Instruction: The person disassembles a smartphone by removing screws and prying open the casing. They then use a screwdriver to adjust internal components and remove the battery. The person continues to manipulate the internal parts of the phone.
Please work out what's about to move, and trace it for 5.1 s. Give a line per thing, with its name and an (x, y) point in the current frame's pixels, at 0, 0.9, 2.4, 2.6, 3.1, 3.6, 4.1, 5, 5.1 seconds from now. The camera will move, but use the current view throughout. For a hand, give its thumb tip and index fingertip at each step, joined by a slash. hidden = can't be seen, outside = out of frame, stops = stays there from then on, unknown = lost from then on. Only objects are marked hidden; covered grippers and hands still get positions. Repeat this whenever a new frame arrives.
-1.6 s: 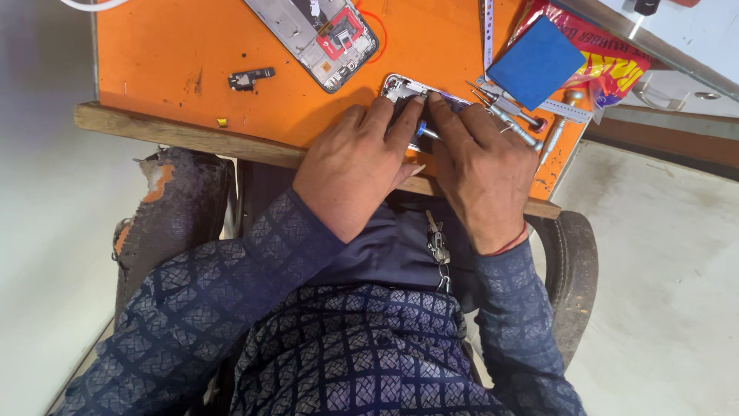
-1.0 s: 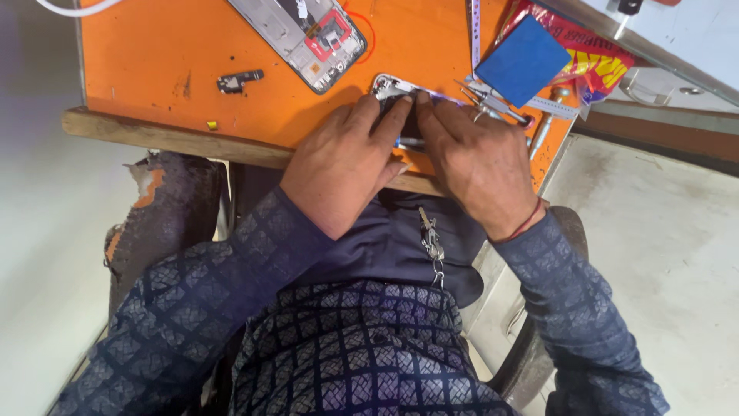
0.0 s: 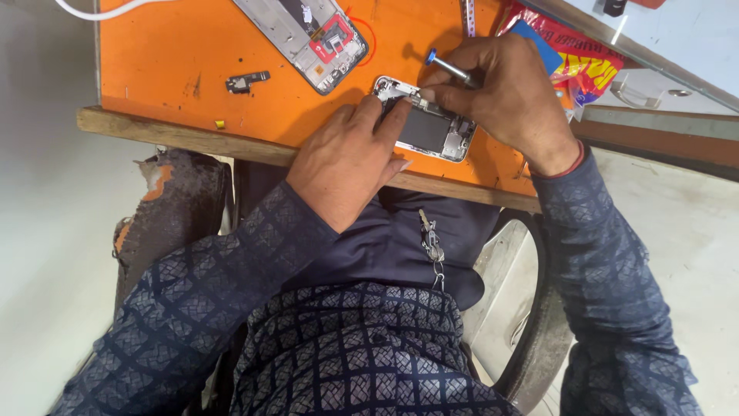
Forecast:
opened white smartphone with black battery: (424, 120) (420, 121) (415, 118) (413, 117) (419, 106) (422, 93) (414, 101) (421, 102) (421, 102)
blue-capped precision screwdriver: (455, 72) (438, 71) (460, 121) (463, 115) (471, 108) (469, 101) (459, 114) (513, 110) (565, 84)
left hand: (403, 164)/(400, 101) (401, 166)/(401, 101) (369, 117)/(366, 87) (353, 103)/(369, 71) (359, 96)/(372, 65) (353, 99)/(381, 59) (356, 123)/(410, 37) (375, 112)/(409, 42) (376, 110)/(406, 41)
right hand: (433, 93)/(431, 83) (424, 86)/(431, 63) (419, 162)/(452, 92) (423, 155)/(460, 95) (422, 143)/(475, 93) (413, 133)/(478, 90) (412, 141)/(459, 96) (513, 108)/(520, 101) (559, 100)/(577, 73)

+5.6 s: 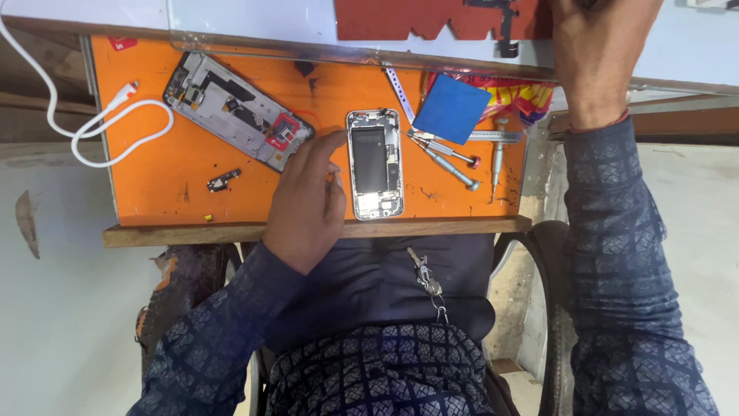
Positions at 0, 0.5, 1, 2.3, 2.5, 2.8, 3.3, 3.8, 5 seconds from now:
blue-capped precision screwdriver: (451, 128) (432, 125) (415, 123) (411, 111) (427, 123) (437, 137) (476, 159) (474, 157) (460, 158)
left hand: (331, 187)/(342, 136) (334, 178)/(341, 130) (369, 173)/(369, 133) (370, 174)/(366, 135) (369, 176)/(365, 135) (364, 160)/(364, 129) (367, 142)/(384, 120) (372, 136)/(383, 122) (383, 127)/(381, 120)
right hand: outside/(582, 0) (539, 25)/(551, 34) (392, 122)/(393, 112) (388, 118)/(392, 108) (408, 121)/(410, 111) (409, 134)/(414, 123) (454, 136)/(453, 133) (453, 137)/(451, 136) (438, 140)/(439, 138)

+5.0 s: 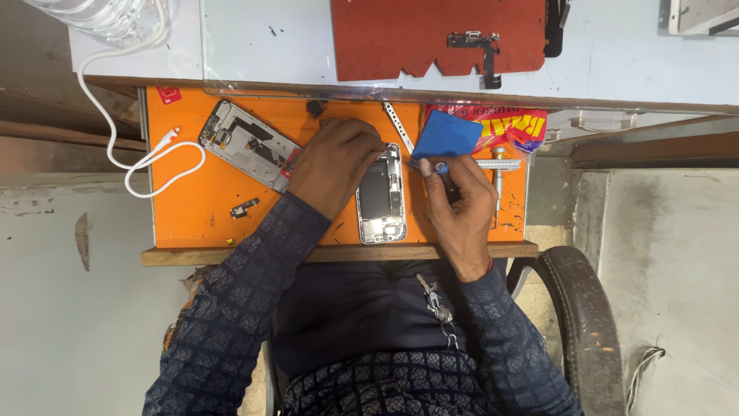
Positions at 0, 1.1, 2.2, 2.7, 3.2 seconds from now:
opened white smartphone with black battery: (380, 193) (385, 166) (389, 188) (387, 188) (382, 188)
blue-capped precision screwdriver: (446, 179) (419, 164) (449, 170) (461, 165) (450, 161)
left hand: (378, 154)/(377, 148) (374, 139)/(383, 118) (384, 185)/(391, 154) (382, 187)/(386, 153) (375, 171)/(378, 148)
right hand: (425, 163)/(427, 162) (423, 178)/(423, 156) (450, 164)/(443, 154) (454, 158)/(443, 152) (422, 162)/(419, 158)

